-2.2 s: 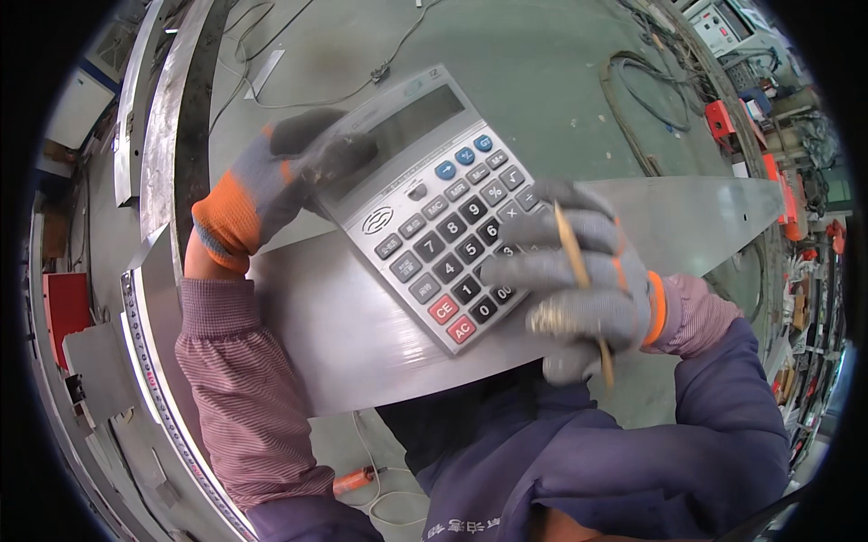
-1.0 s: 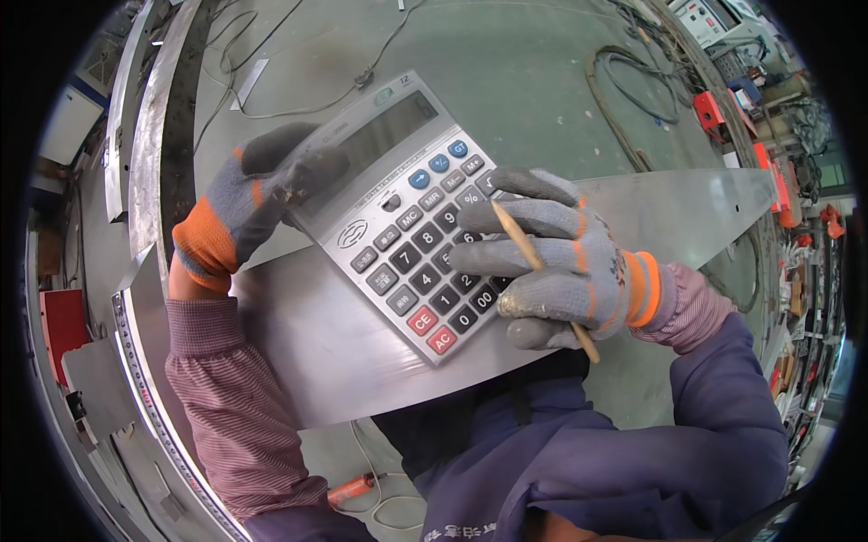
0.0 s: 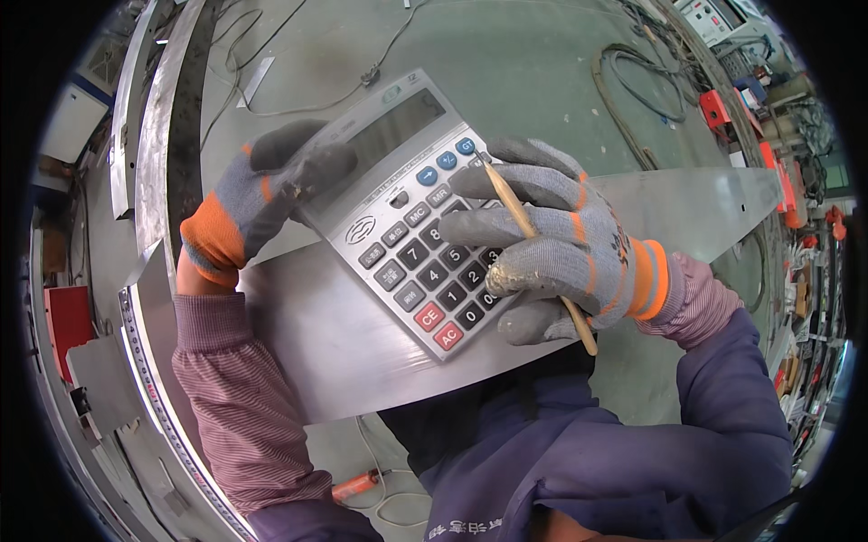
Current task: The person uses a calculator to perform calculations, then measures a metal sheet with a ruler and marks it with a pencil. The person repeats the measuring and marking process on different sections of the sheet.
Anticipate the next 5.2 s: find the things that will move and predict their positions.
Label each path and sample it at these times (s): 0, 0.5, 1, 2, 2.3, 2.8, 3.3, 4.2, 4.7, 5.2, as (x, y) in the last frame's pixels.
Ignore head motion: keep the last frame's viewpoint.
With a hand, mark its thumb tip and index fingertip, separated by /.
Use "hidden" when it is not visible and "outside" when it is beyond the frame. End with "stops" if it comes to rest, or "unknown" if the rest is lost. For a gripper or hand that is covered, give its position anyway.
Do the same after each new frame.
silver desktop calculator: (419, 214) (398, 223) (417, 215) stops
wooden pencil: (541, 255) (542, 305) (612, 257) (592, 274) (547, 334) (529, 366) (558, 333) (564, 248) (595, 260) (544, 291)
left hand: (315, 174)/(326, 136) (312, 171)/(320, 134) (320, 171)/(329, 138) (323, 168)/(331, 139) (319, 175)/(326, 139) (324, 171)/(326, 134) (342, 162)/(336, 133) (328, 171)/(328, 137) (327, 172)/(329, 136) (332, 167)/(330, 141)
right hand: (497, 332)/(507, 280) (501, 360)/(523, 328) (563, 298)/(585, 284) (548, 312)/(568, 300) (515, 390)/(524, 352) (505, 420)/(505, 382) (520, 422)/(524, 366) (506, 313)/(527, 267) (534, 334)/(553, 289) (508, 334)/(527, 308)

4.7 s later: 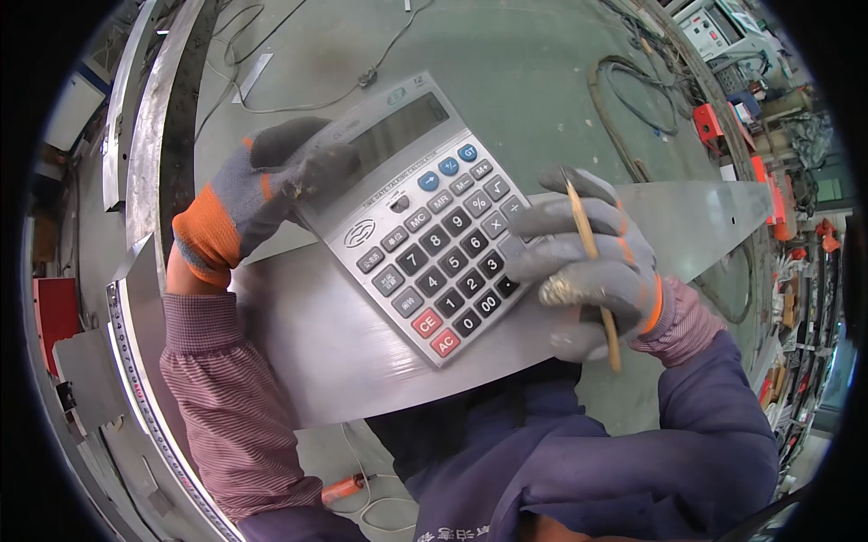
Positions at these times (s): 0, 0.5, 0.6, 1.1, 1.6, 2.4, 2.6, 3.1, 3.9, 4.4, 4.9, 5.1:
wooden pencil: (594, 270) (542, 299) (563, 289) (581, 270) (594, 280) (546, 341) (612, 257) (527, 261) (549, 276) (550, 278) (626, 223) (606, 199)
left hand: (332, 169)/(333, 134) (337, 165)/(333, 139) (336, 169)/(335, 142) (324, 169)/(326, 139) (312, 165)/(321, 136) (307, 171)/(307, 145) (327, 174)/(329, 139) (343, 173)/(343, 137) (341, 169)/(337, 133) (344, 168)/(337, 135) (339, 165)/(339, 138) (334, 169)/(337, 142)
right hand: (532, 340)/(552, 297) (506, 339)/(526, 315) (512, 331)/(525, 305) (535, 302)/(547, 285) (538, 340)/(560, 308) (508, 391)/(520, 363) (523, 337)/(545, 285) (483, 322)/(493, 279) (507, 334)/(523, 298) (500, 344)/(518, 305) (585, 226)/(592, 223) (562, 208)/(568, 195)

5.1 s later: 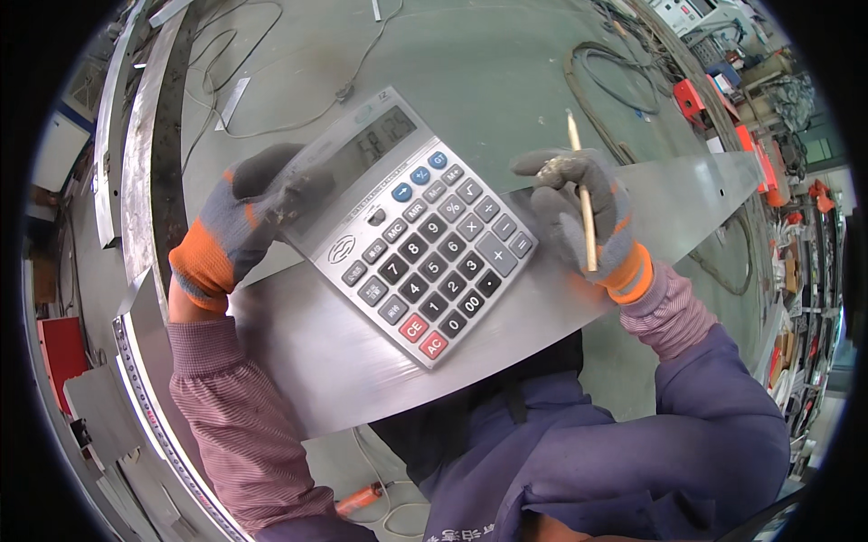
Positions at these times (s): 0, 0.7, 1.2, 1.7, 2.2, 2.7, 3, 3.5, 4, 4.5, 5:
silver desktop calculator: (400, 228) (402, 226) (418, 225) (472, 295) (155, 505) (143, 478) (147, 481) (149, 479) (157, 473) (149, 472) (141, 498)
wooden pencil: (583, 188) (571, 197) (587, 189) (383, 275) (133, 403) (143, 372) (146, 365) (143, 375) (142, 370) (124, 418) (137, 402)
left hand: (316, 188)/(319, 161) (321, 182)/(326, 162) (350, 170)/(342, 161) (244, 149)/(248, 88) unknown
right hand: (541, 202)/(545, 189) (539, 234)/(539, 192) (556, 197)/(552, 187) (541, 132)/(516, 122) (143, 444)/(139, 445) (163, 413)/(163, 422) (176, 409)/(163, 422) (162, 415)/(163, 422) (165, 419)/(164, 414) (141, 435)/(98, 422) (147, 430)/(118, 404)

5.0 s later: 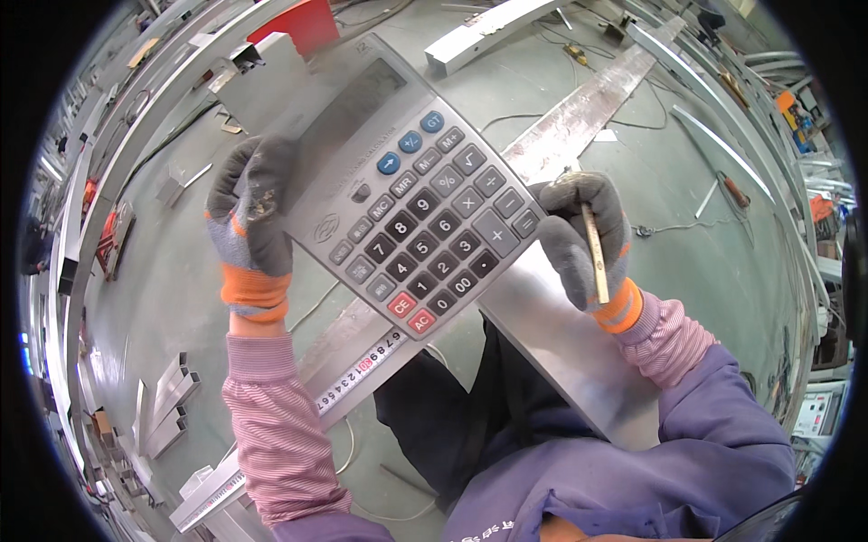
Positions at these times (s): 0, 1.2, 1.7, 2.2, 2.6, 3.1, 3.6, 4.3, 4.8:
silver desktop calculator: (401, 190) (360, 173) (362, 176) (366, 173) (359, 174) (359, 173) (369, 172) (384, 187) (359, 166)
wooden pencil: (590, 233) (563, 262) (550, 269) (555, 270) (551, 273) (552, 272) (610, 218) (614, 216) (557, 265)
left hand: (262, 162)/(267, 139) (228, 160)/(235, 135) (240, 171)/(244, 138) (235, 155)/(243, 132) (223, 164)/(230, 136) (221, 158)/(231, 133) (225, 156)/(236, 132) (247, 158)/(260, 140) (240, 150)/(237, 131)
right hand: (538, 228)/(551, 192) (517, 267)/(510, 258) (504, 279)/(497, 266) (508, 277)/(503, 272) (501, 280)/(499, 272) (504, 281)/(500, 272) (576, 197)/(574, 158) (577, 196)/(586, 139) (518, 269)/(508, 239)

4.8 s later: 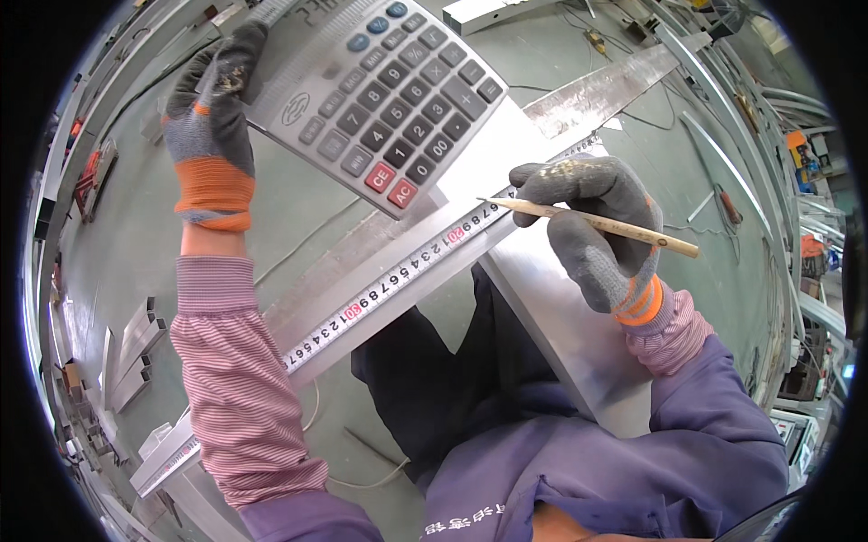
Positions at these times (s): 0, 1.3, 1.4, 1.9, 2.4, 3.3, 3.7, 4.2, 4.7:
silver desktop calculator: (369, 92) (370, 95) (376, 93) (372, 94) (373, 89) (373, 90) (372, 90) (385, 101) (385, 95)
wooden pencil: (591, 221) (575, 237) (558, 247) (529, 261) (528, 266) (527, 267) (525, 267) (639, 141) (585, 136)
left hand: (239, 58)/(240, 41) (228, 60)/(236, 40) (236, 56)/(246, 36) (241, 63)/(245, 43) (228, 63)/(233, 47) (215, 62)/(232, 39) (240, 58)/(245, 37) (235, 69)/(245, 38) (232, 61)/(245, 41)
right hand: (548, 219)/(540, 185) (520, 241)/(514, 222) (497, 256)/(492, 241) (468, 271)/(463, 263) (469, 271)/(465, 267) (460, 276)/(465, 266) (465, 273)/(461, 263) (592, 116)/(618, 80) (533, 141)/(556, 89)

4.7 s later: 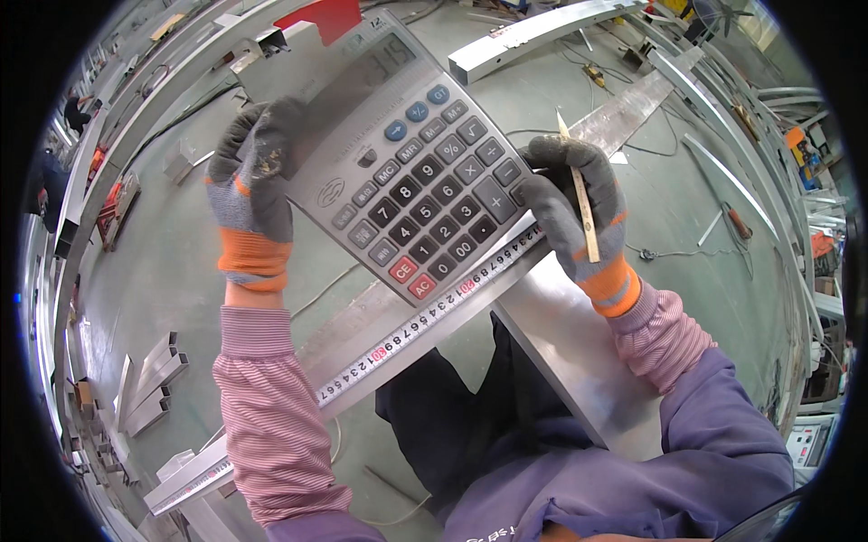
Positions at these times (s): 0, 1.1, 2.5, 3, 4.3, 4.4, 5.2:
wooden pencil: (580, 187) (482, 341) (492, 341) (485, 346) (485, 348) (485, 348) (626, 226)
left hand: (268, 126)/(277, 106) (283, 115)/(285, 92) (294, 99)/(299, 80) stops
right hand: (535, 196)/(552, 146) (432, 357)/(425, 344) (446, 348)/(438, 343) (437, 355)/(428, 348) (434, 358)/(431, 351) (434, 358)/(431, 351) (589, 195)/(566, 147)

